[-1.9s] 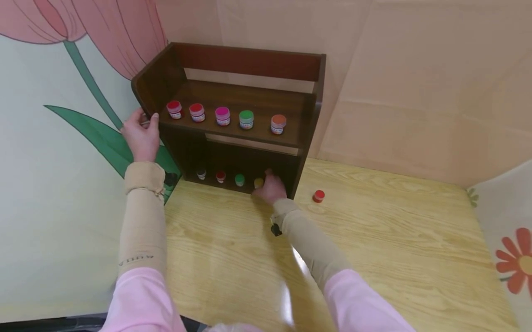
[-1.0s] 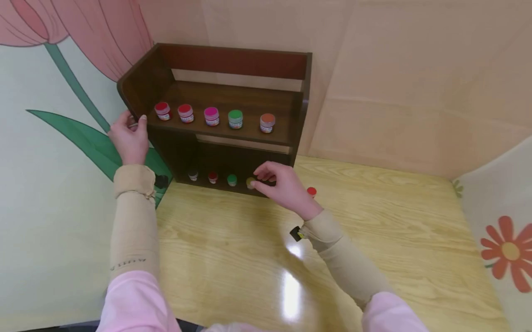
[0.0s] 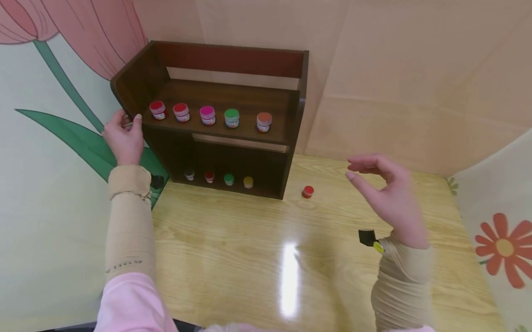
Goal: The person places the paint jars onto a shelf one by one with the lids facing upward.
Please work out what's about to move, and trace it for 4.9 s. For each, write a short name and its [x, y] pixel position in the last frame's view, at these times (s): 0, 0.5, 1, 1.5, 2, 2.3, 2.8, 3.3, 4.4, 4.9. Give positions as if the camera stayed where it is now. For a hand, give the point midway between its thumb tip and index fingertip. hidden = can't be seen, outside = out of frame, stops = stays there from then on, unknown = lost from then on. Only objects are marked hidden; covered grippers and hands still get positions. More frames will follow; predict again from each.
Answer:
red paint jar: [308, 192] [308, 192] [308, 192] [308, 192] [308, 192] [308, 190] [308, 191] [308, 190] [316, 189] [316, 184]
right hand: [363, 170] [377, 171] [342, 178] [324, 185] [318, 190] [318, 191] [318, 192] [319, 192] [330, 194] [328, 190]

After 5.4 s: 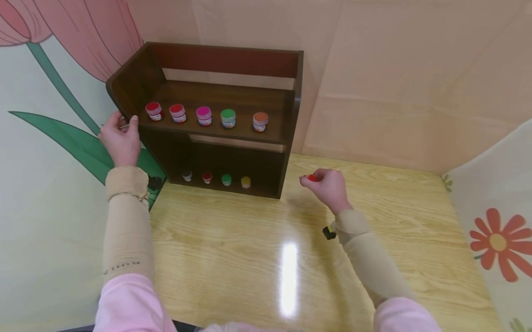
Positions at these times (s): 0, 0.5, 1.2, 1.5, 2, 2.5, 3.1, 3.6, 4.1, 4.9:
red paint jar: [309, 178] [308, 175] [293, 179] [277, 185] [256, 193] [251, 197] [251, 188] hidden hidden hidden
right hand: [320, 182] [317, 176] [304, 181] [290, 187] [269, 196] [267, 200] [265, 193] [270, 186] stops

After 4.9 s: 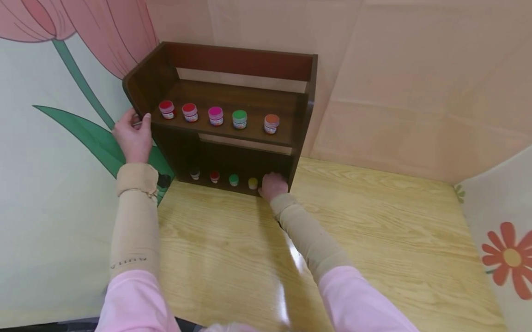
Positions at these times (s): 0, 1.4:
right hand: [278, 188] [307, 188]

